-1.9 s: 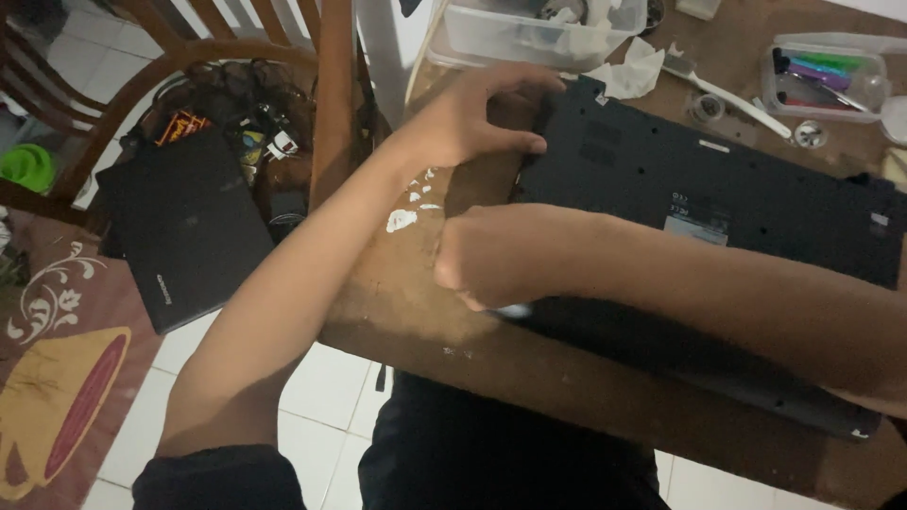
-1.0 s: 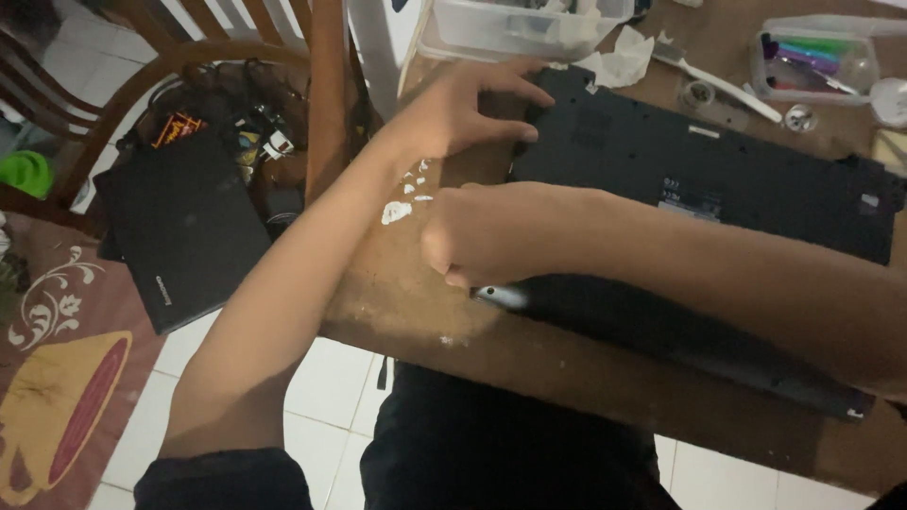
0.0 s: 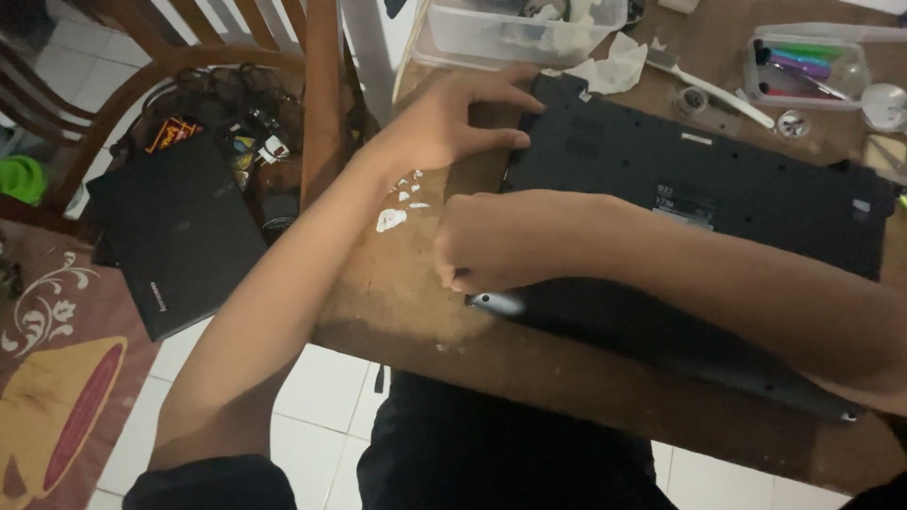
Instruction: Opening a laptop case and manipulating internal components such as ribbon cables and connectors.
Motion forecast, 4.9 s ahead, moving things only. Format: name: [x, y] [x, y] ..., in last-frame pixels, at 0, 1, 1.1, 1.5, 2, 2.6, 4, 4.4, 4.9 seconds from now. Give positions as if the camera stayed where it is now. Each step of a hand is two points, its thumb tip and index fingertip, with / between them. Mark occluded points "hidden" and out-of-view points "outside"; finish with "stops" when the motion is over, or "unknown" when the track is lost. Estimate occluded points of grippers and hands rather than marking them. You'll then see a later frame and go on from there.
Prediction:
blue plastic pry pick: hidden [466, 272] [465, 274] [468, 273] [470, 278] [469, 278] [473, 275] [473, 263] [480, 309]
left hand: [526, 141]/[540, 108] [457, 278]/[462, 276] [457, 279]/[458, 278] [465, 281]/[470, 291] [468, 279]/[470, 306] [467, 277]/[469, 304] [462, 278]/[472, 303] [462, 265]/[467, 294] [461, 310]/[466, 331]
right hand: [466, 275]/[489, 265] [472, 262]/[466, 254] [477, 255]/[485, 246] [485, 302]/[492, 249] [496, 333]/[496, 254] [577, 152]/[618, 79] [584, 159]/[654, 124] [590, 145]/[658, 100] [589, 145]/[658, 110]

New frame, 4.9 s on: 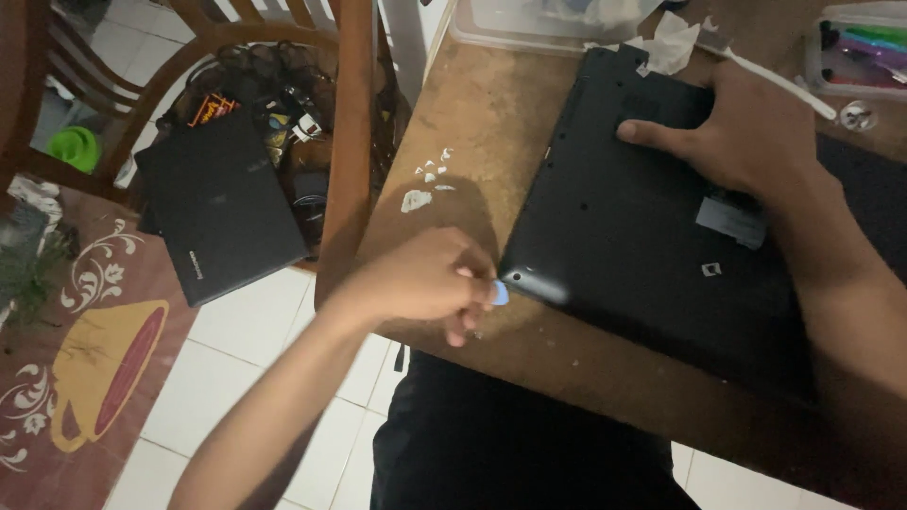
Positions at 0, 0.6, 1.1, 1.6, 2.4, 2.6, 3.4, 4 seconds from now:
blue plastic pry pick: [499, 293] [496, 256] [509, 225] [543, 147] [501, 250] [499, 284] [491, 264] [491, 280]
left hand: [479, 293]/[483, 315] [481, 260]/[486, 285] [506, 230]/[504, 252] [534, 152]/[540, 178] [495, 254]/[490, 279] [488, 283]/[491, 306] [490, 260]/[489, 292] [481, 276]/[487, 308]
right hand: [624, 129]/[703, 94] [628, 130]/[702, 93] [630, 133]/[704, 103] [632, 129]/[706, 104] [630, 131]/[688, 83] [628, 131]/[684, 84] [602, 152]/[715, 36] [600, 152]/[679, 68]

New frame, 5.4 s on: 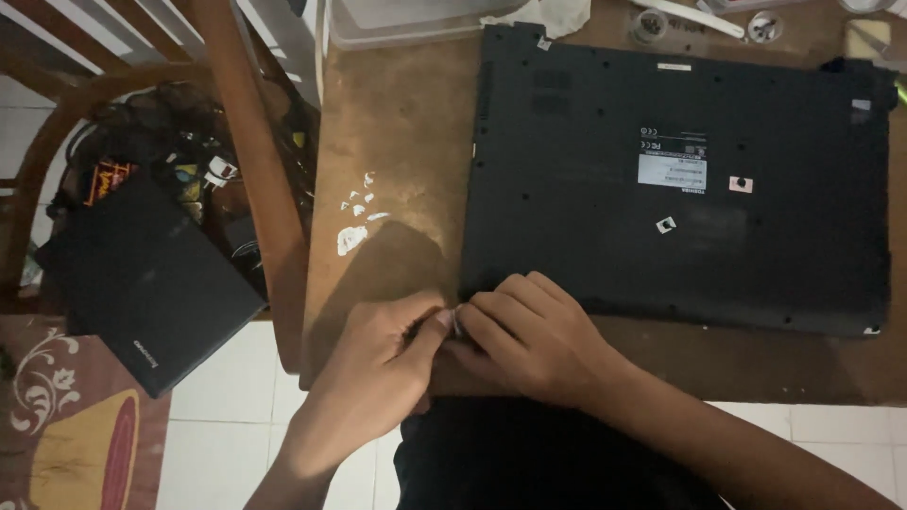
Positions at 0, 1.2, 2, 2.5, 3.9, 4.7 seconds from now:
blue plastic pry pick: [456, 323] [469, 311] [604, 324] [617, 327] [656, 327] [750, 335]
large black laptop: [675, 191] [675, 190] [683, 189] [685, 189] [693, 186] [695, 190]
left hand: [446, 311]/[428, 356] [603, 114]/[594, 45] [607, 117]/[599, 40] [607, 118]/[599, 37] [604, 114]/[597, 37] [611, 119]/[603, 40]
right hand: [444, 327]/[470, 322] [473, 303]/[486, 316] [606, 331]/[609, 326] [623, 334]/[626, 335] [653, 329]/[694, 365] [754, 334]/[799, 376]

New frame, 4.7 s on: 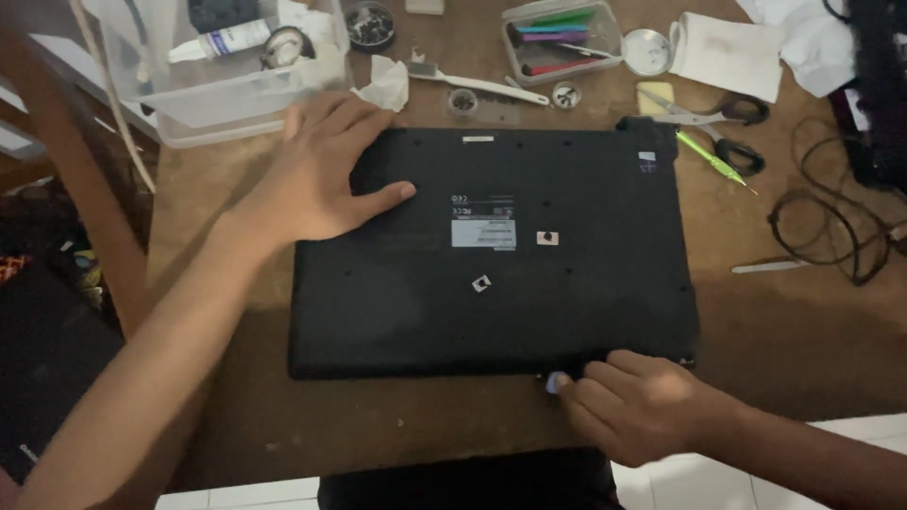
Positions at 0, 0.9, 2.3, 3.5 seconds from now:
blue plastic pry pick: [557, 382] [580, 384] [573, 381] [711, 371]
left hand: [415, 190]/[401, 121] [512, 158]/[474, 122] stops
right hand: [557, 381]/[600, 418] [573, 383]/[612, 415] [569, 387]/[579, 391] [723, 371]/[706, 368]

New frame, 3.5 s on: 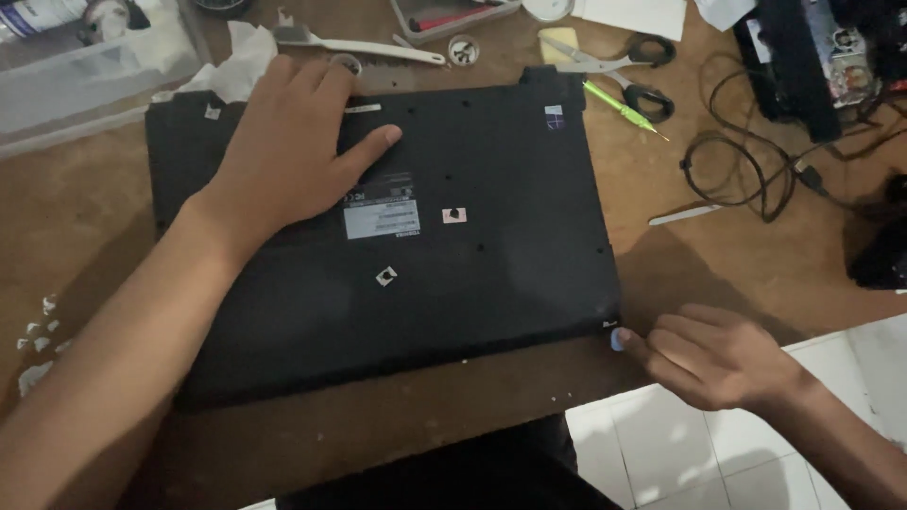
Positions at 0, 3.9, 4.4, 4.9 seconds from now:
blue plastic pry pick: [618, 340] [664, 227] stops
left hand: [394, 132]/[353, 104] [214, 229]/[218, 204] [233, 236]/[228, 206] [227, 227]/[219, 198]

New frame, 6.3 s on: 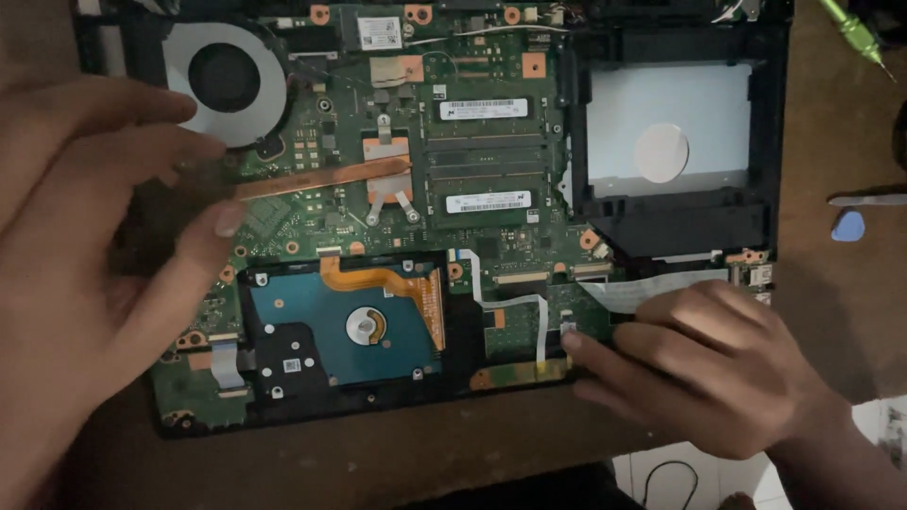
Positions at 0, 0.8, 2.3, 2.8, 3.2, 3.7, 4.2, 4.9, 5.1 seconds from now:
left hand: [222, 196]/[205, 139] [558, 439]/[546, 378] [542, 468]/[579, 369] [540, 407]/[553, 365] [556, 394]/[553, 362] [550, 417]/[566, 366] [538, 430]/[514, 403] [568, 455]/[563, 359] [563, 442]/[567, 352]
right hand: [578, 374]/[573, 338] [572, 336]/[593, 306] [606, 351]/[586, 320] [616, 366]/[610, 342] [611, 372]/[599, 343] [594, 340]/[598, 309] [572, 323]/[593, 316] [574, 339]/[580, 308] [577, 336]/[579, 307]

